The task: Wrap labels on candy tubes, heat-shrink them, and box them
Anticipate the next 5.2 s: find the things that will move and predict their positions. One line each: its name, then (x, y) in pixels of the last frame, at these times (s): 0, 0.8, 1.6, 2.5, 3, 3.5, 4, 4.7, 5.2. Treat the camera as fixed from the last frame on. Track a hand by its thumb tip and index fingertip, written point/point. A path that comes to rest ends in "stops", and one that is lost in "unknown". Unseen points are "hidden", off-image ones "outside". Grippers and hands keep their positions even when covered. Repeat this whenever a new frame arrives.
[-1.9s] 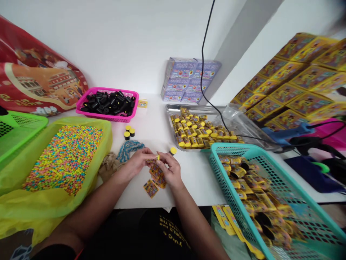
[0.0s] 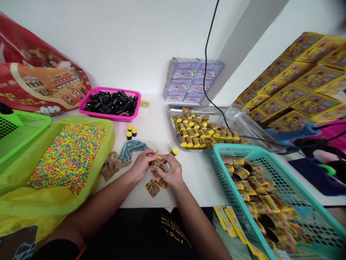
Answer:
yellow printed label sleeve: (155, 162) (158, 161) (157, 152) stops
left hand: (159, 154)/(154, 158) (160, 151)/(155, 155) (158, 151)/(159, 153) (159, 153)/(159, 155) (160, 153)/(159, 155) (158, 151)/(159, 153) (160, 153)/(158, 155) (158, 152)/(156, 153) (158, 153)/(154, 153)
right hand: (154, 166)/(157, 158) (160, 161)/(164, 159) (159, 161)/(159, 152) (161, 161)/(159, 156) (161, 161)/(158, 157) (159, 161)/(158, 154) (162, 162)/(157, 161) (160, 162)/(158, 157) (156, 162)/(160, 158)

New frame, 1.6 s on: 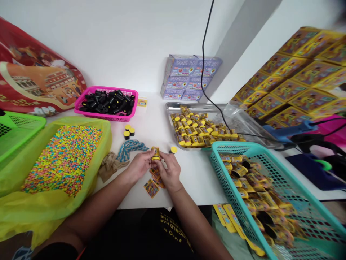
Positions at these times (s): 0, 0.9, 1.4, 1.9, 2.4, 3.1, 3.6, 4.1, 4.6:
black candy tube with yellow cap: (156, 156) (156, 158) (156, 158) (156, 158) (155, 158) (156, 158) (156, 158) (155, 159) (157, 163)
yellow printed label sleeve: (155, 152) (156, 153) (155, 153) (156, 153) (155, 154) (156, 153) (155, 154) (154, 154) (157, 158)
left hand: (156, 150)/(158, 153) (157, 152)/(157, 155) (158, 153)/(157, 154) (156, 151)/(157, 152) (158, 153)/(157, 155) (156, 152)/(155, 153) (156, 153)/(152, 152) (156, 151)/(151, 152) (159, 157)/(155, 157)
right hand: (158, 160)/(158, 152) (159, 161)/(157, 156) (160, 160)/(157, 157) (158, 161)/(157, 153) (161, 161)/(155, 160) (159, 161)/(156, 157) (154, 162)/(158, 158) (156, 163)/(157, 160) (154, 167)/(160, 154)

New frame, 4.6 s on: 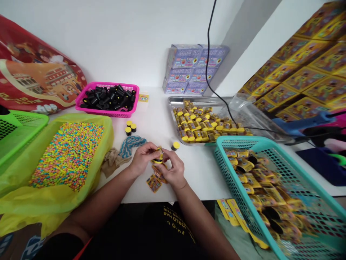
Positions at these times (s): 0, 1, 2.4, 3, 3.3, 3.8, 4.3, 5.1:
left hand: (161, 152)/(157, 153) (162, 155)/(158, 155) (157, 146)/(155, 150) (157, 146)/(155, 149) (157, 147)/(150, 151) (158, 148)/(151, 150) (157, 147)/(157, 148) (158, 146)/(159, 149)
right hand: (156, 163)/(162, 149) (156, 165)/(162, 160) (157, 158)/(156, 150) (159, 157)/(158, 151) (156, 157)/(159, 152) (157, 157)/(162, 147) (157, 158)/(159, 148) (159, 157)/(156, 152)

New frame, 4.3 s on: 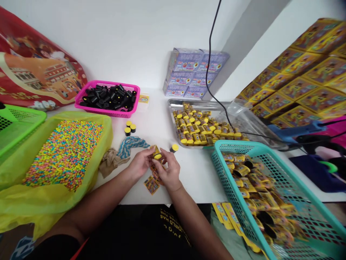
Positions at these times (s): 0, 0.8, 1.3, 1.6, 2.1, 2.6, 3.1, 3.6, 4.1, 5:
yellow printed label sleeve: (155, 152) (156, 150) (156, 151) (157, 151) (147, 149) (151, 152) (150, 160) (152, 161) (153, 165) (149, 163)
left hand: (156, 148)/(156, 149) (157, 147)/(158, 150) (157, 148)/(158, 150) (159, 150)/(158, 152) (151, 143)/(144, 150) (152, 144)/(146, 150) (159, 152)/(159, 152) (160, 153)/(164, 148) (163, 158)/(163, 154) (161, 155)/(158, 152)
right hand: (156, 159)/(158, 150) (158, 159)/(155, 154) (157, 158)/(156, 150) (158, 159)/(156, 154) (158, 157)/(159, 152) (163, 154)/(165, 149) (161, 156)/(164, 152) (158, 158)/(163, 151) (159, 162)/(163, 155) (155, 162)/(161, 152)

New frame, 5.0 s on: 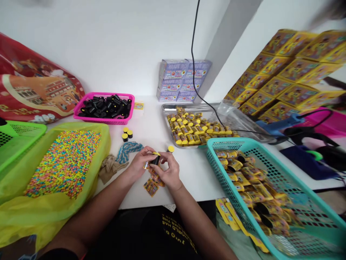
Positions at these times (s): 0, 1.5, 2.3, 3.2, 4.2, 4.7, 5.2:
black candy tube with yellow cap: (155, 159) (148, 178) (160, 164) (169, 164) (165, 162) stops
yellow printed label sleeve: (147, 165) (142, 157) (153, 158) (162, 169) (155, 156) (158, 158) (158, 159)
left hand: (157, 156)/(155, 154) (143, 144)/(149, 150) (153, 151)/(155, 155) (164, 165)/(158, 167) (154, 152)/(149, 155) (157, 154)/(153, 158) (157, 154)/(157, 157)
right hand: (152, 164)/(158, 154) (145, 182)/(146, 174) (155, 168)/(159, 162) (170, 168)/(167, 163) (162, 165)/(164, 159) (162, 166)/(163, 160) (164, 167)/(164, 159)

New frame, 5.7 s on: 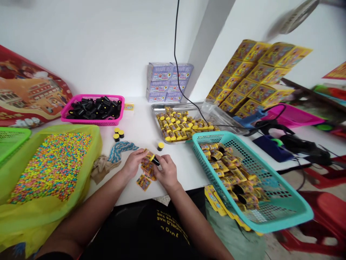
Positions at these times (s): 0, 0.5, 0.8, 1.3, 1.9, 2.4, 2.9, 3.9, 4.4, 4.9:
black candy tube with yellow cap: (155, 160) (154, 160) (154, 160) (152, 160) (152, 160) (153, 162) (152, 161) (157, 158) (161, 155) (161, 152)
yellow printed label sleeve: (150, 155) (149, 155) (149, 156) (148, 156) (149, 156) (150, 156) (149, 155) (154, 149) (159, 150) (157, 147)
left hand: (149, 152)/(149, 155) (148, 152)/(147, 155) (149, 152)/(148, 154) (150, 152)/(149, 157) (151, 153)/(149, 156) (151, 153)/(148, 157) (152, 153)/(148, 157) (154, 157)/(152, 155) (130, 149)/(129, 149) (161, 150)/(158, 155)

